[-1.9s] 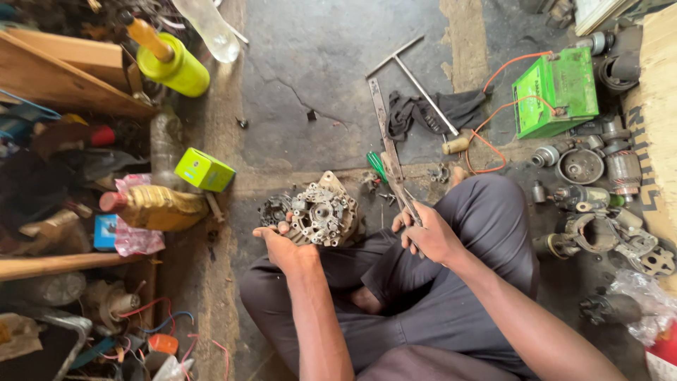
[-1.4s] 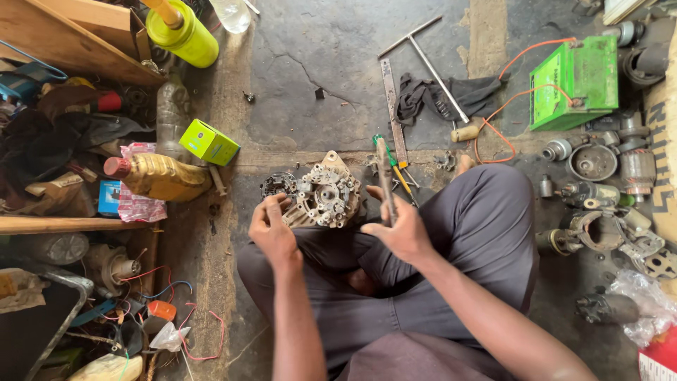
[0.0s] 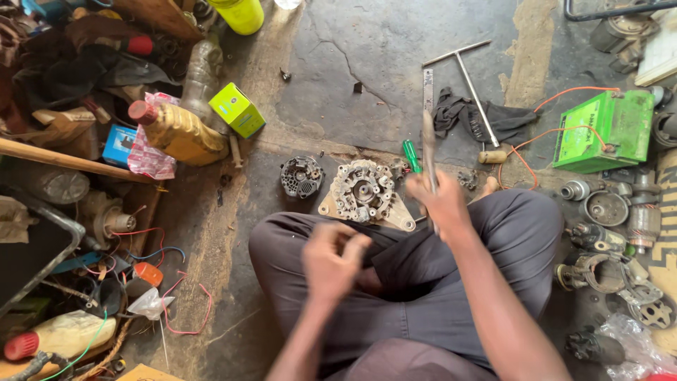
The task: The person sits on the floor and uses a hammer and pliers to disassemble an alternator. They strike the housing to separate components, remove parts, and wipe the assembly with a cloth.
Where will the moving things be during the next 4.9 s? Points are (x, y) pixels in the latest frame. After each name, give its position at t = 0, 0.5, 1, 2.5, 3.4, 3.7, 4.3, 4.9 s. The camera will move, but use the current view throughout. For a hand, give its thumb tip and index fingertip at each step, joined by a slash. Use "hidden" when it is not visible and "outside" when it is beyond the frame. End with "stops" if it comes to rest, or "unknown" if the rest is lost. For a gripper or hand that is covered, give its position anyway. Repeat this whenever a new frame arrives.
silver metal alternator: (364, 193) (365, 189) (365, 197) (348, 176) (348, 172) (349, 176) stops
rusty metal pliers: (429, 159) (433, 190) (434, 176) (444, 229) (401, 210) (399, 205) (435, 188) (434, 180)
left hand: (365, 239)/(350, 233) (366, 231)/(344, 153) (375, 239)/(331, 164) (371, 199)/(305, 154) (374, 189)/(315, 154) (375, 195)/(318, 157) (374, 202)/(318, 162) (373, 200)/(322, 164)
right hand: (406, 181)/(412, 179) (407, 221)/(413, 207) (416, 217)/(426, 219) (415, 281)/(417, 270) (359, 249)/(372, 239) (359, 233)/(370, 231) (392, 218)/(391, 221) (401, 206)/(401, 208)

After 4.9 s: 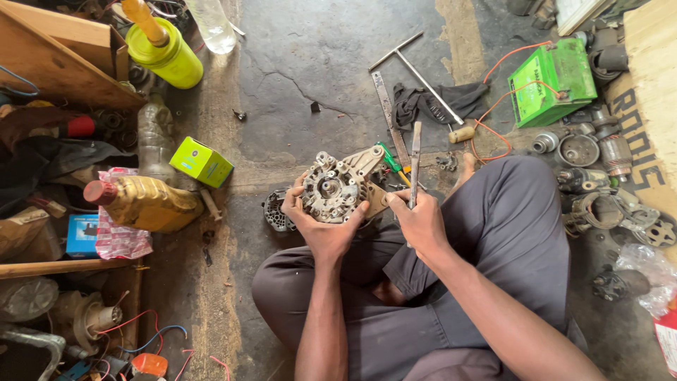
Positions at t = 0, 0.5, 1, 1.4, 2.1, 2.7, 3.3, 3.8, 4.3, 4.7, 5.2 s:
silver metal alternator: (336, 189) (341, 183) (340, 187) (333, 183) (332, 200) (336, 199) (355, 198) (354, 200) (354, 200) (352, 215) (348, 211)
rusty metal pliers: (415, 167) (424, 229) (399, 222) (421, 223) (407, 180) (408, 195) (413, 211) (459, 170) (476, 294) stops
left hand: (365, 204)/(304, 185) (374, 201)/(310, 188) (371, 199)/(312, 189) (366, 204)/(303, 191) (349, 216)/(294, 195) (358, 216)/(300, 195) (382, 222)/(324, 190) (314, 206)/(302, 177) (376, 252)/(316, 183) (383, 241)/(322, 185) (380, 237)/(325, 182)
right hand: (393, 202)/(392, 204) (410, 261)/(396, 246) (405, 286)/(385, 268) (415, 270)/(395, 252) (388, 224)/(400, 237) (386, 237)/(389, 247) (398, 226)/(391, 226) (447, 222)/(443, 216) (492, 294)/(483, 247) (399, 242)/(323, 196) (384, 240)/(317, 203)

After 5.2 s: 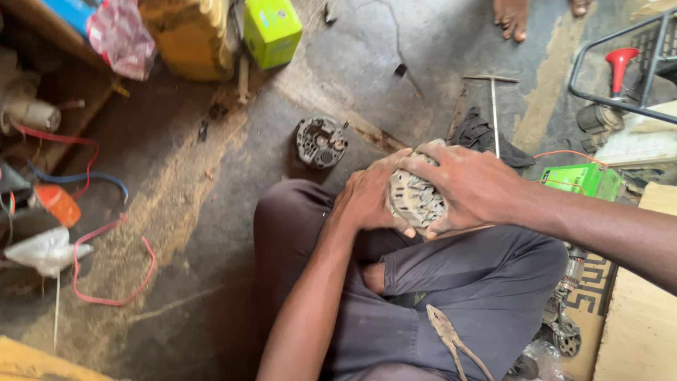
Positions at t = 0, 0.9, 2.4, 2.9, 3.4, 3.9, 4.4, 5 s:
silver metal alternator: (420, 193) (415, 192) (432, 192) (433, 193) (443, 176) (473, 187) (454, 185) (463, 195)
left hand: (410, 232)/(406, 151) (398, 227)/(405, 151) (421, 235)/(420, 151) (420, 237)/(425, 151) (432, 229)/(421, 128) (442, 243)/(425, 139) (446, 227)/(435, 144) (453, 240)/(455, 161)
right hand: (433, 240)/(400, 163) (447, 207)/(398, 220) (435, 226)/(416, 158) (481, 220)/(426, 221) (464, 213)/(457, 144) (498, 207)/(496, 143) (483, 217)/(475, 151) (499, 228)/(467, 161)

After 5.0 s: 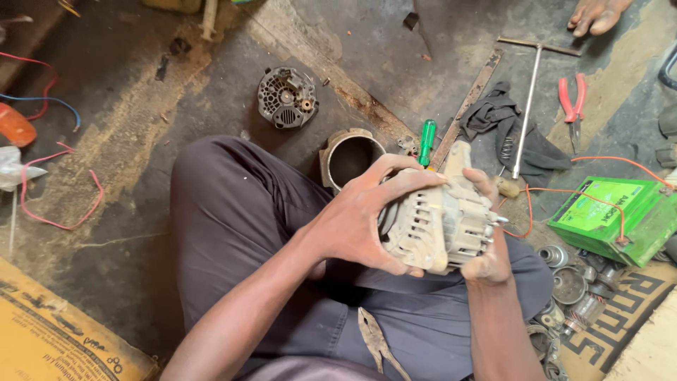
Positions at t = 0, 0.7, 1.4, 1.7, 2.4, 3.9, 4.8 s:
silver metal alternator: (439, 222) (472, 259) (452, 259) (452, 259) (456, 251) (447, 253) (450, 252)
left hand: (414, 273)/(439, 177) (448, 323)/(462, 197) (416, 314)/(425, 205) (418, 315)/(416, 196) (452, 313)/(388, 164) (442, 308)/(413, 196) (417, 307)/(420, 217)
right hand: (476, 274)/(470, 175) (507, 305)/(509, 203) (468, 308)/(489, 204) (462, 308)/(489, 212) (474, 298)/(500, 206) (459, 312)/(485, 218) (465, 303)/(488, 203)

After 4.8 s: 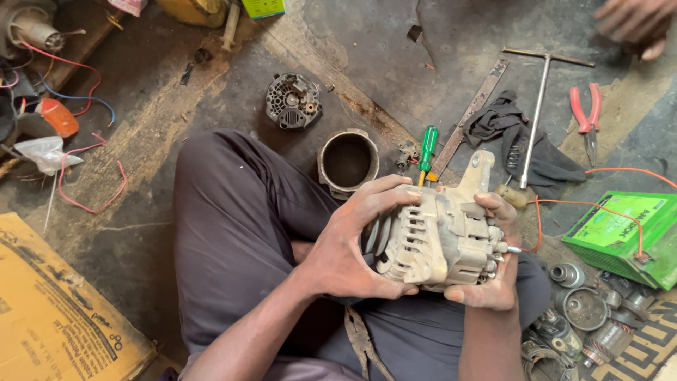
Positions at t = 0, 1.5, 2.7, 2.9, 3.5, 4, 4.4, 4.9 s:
silver metal alternator: (439, 237) (360, 158) (387, 157) (387, 157) (373, 161) (378, 167) (402, 166) (390, 161)
rusty metal pliers: (362, 342) hidden (364, 347) (361, 349) (395, 335) (407, 242) (452, 278) (406, 229)
left hand: (406, 292)/(407, 200) (338, 191)/(332, 134) (346, 205)/(431, 100) (335, 193)/(428, 87) (326, 194)/(440, 166) (341, 195)/(432, 161) (356, 198)/(447, 151) (353, 199)/(430, 145)
right hand: (452, 286)/(478, 187) (351, 201)/(356, 85) outside/(379, 357) outside/(387, 357) outside/(390, 342) (366, 284)/(375, 263) (396, 296)/(421, 273) (371, 285)/(382, 260)

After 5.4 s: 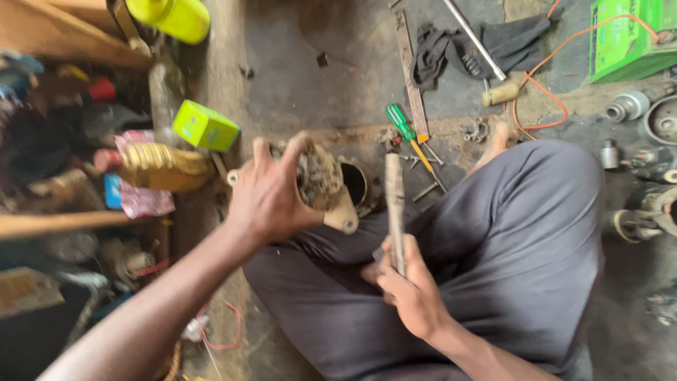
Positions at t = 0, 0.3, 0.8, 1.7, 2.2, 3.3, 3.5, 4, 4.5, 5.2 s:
silver metal alternator: (305, 182) (302, 185) (310, 198) (322, 197) (312, 196) (320, 207) (316, 194) (335, 189) (330, 202) (329, 201)
rusty metal pliers: (396, 210) (363, 228) (391, 176) (398, 183) (463, 226) (393, 213) (406, 209) (397, 207) (421, 185) (419, 178)
left hand: (317, 217)/(300, 135) (310, 227)/(304, 145) (296, 244)/(336, 188) (310, 244)/(335, 173) (303, 244)/(327, 168) (314, 244)/(349, 184) (315, 234)/(329, 160) (330, 233)/(334, 161) (333, 246)/(340, 169) (327, 252)/(318, 149)
right hand: (374, 288)/(377, 260) (368, 285)/(369, 264) (381, 230)/(378, 217) (380, 241)/(377, 207) (399, 264)/(404, 244) (397, 260)/(399, 242) (401, 266)/(399, 234) (385, 258)/(384, 240) (388, 228)/(404, 216) (388, 219)/(403, 202)

